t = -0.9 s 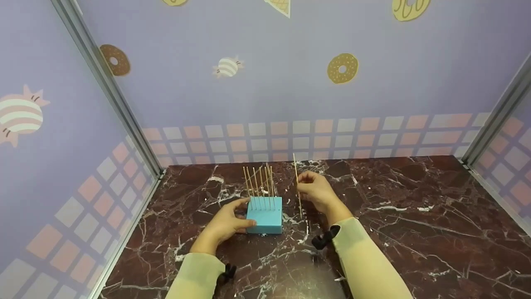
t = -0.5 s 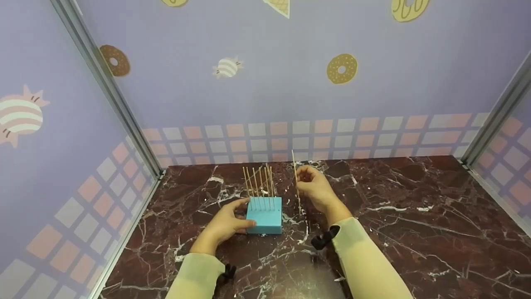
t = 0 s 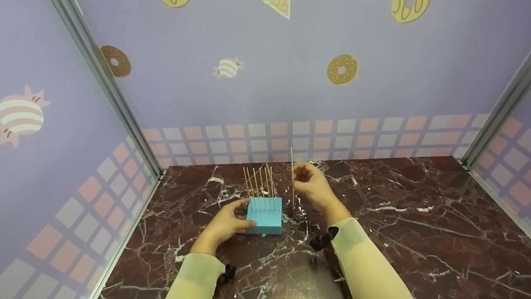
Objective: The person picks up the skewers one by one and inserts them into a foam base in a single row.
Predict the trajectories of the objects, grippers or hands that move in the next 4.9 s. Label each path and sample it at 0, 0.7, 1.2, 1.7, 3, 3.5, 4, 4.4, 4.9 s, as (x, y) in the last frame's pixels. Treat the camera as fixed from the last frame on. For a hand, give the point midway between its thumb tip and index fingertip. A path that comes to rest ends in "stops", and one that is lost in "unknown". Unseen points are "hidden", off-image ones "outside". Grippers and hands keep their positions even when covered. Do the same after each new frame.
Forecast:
thin wooden skewer: (293, 179) (289, 179) (283, 180) (279, 184) (276, 188) stops
right hand: (289, 176) (285, 177) (280, 179) (276, 183) (275, 190) (275, 191) stops

